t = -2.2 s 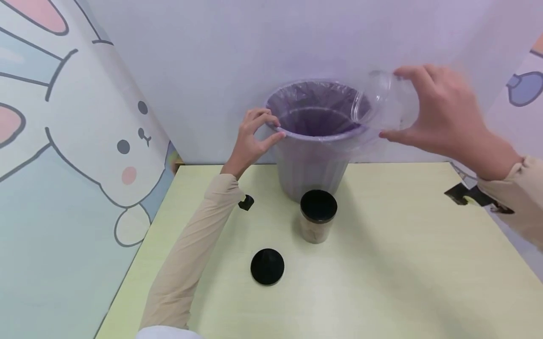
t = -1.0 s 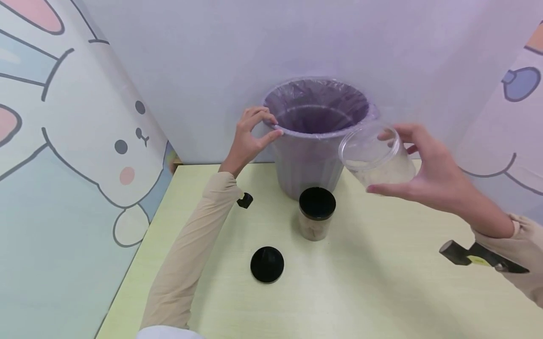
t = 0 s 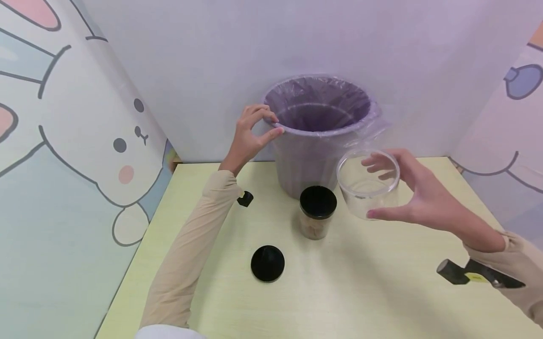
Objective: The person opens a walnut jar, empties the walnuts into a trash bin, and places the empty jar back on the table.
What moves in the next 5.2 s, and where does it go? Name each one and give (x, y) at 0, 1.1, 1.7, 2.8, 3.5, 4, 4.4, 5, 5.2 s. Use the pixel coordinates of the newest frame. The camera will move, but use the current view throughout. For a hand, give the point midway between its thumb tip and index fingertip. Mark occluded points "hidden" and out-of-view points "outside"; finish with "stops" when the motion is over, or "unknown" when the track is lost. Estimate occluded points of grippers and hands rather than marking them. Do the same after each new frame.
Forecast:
empty clear plastic jar: (369, 184) (351, 209) (340, 221) (321, 249) (312, 260) stops
left hand: (279, 125) (279, 124) (279, 124) (279, 124) (279, 124) (279, 124) (278, 124) (274, 135) (277, 146)
right hand: (375, 188) (356, 212) (344, 225) (324, 253) (317, 264) (316, 266) (322, 263) (339, 245) (341, 239)

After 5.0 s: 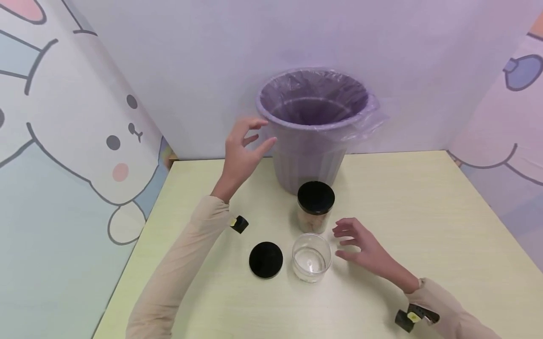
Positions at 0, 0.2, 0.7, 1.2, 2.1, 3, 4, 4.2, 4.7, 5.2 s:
clear jar of walnuts: (314, 216) (314, 216) (314, 216) (314, 216) (315, 216) (326, 206) (327, 205) stops
round black jar lid: (316, 197) (316, 197) (316, 197) (316, 197) (316, 197) (305, 203) (304, 199) stops
left hand: (270, 130) (274, 142) (286, 163) (293, 174) (304, 186) (317, 204) (316, 201) (313, 194) (313, 189) (309, 207)
right hand: (338, 241) (339, 235) (341, 223) (331, 215) (316, 212) (320, 208) (324, 207) stops

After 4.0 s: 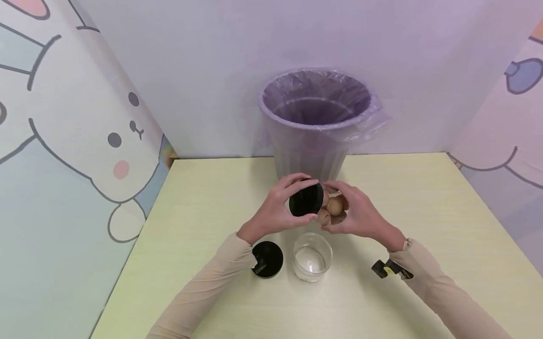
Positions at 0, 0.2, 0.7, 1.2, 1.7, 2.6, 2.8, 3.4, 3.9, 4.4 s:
left hand: (318, 201) (315, 194) (315, 189) (311, 207) (316, 202) (311, 209) (311, 210) (315, 200) (312, 205) (312, 209)

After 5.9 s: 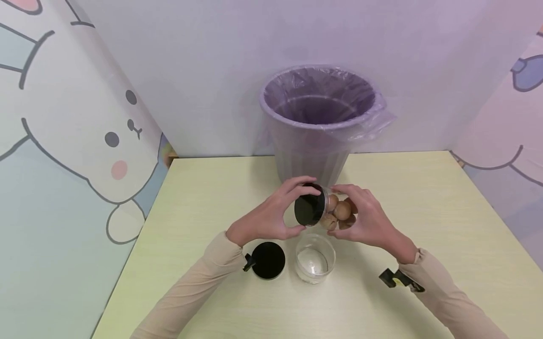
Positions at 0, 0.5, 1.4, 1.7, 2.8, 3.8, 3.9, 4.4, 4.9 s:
clear jar of walnuts: (335, 209) (337, 209) (335, 208) (336, 207) (343, 202) (349, 194) (350, 192) (361, 184) (377, 174)
round black jar lid: (310, 204) (308, 206) (290, 205) (285, 206) (280, 215) (275, 225) stops
left hand: (313, 212) (316, 209) (298, 206) (294, 206) (287, 216) (284, 226) (283, 227) (284, 224) (279, 199)
right hand: (333, 213) (334, 215) (338, 214) (341, 213) (349, 208) (357, 201) (359, 199) (368, 192) (386, 181)

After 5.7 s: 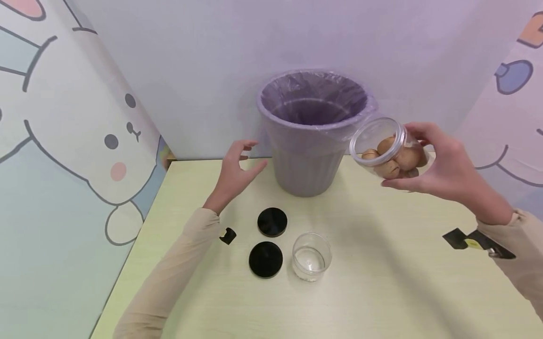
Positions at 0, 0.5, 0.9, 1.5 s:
clear jar of walnuts: (389, 151) (393, 135) (396, 117) (397, 96)
left hand: (261, 151) (262, 127) (267, 115) (279, 121)
right hand: (402, 159) (406, 143) (408, 126) (408, 104)

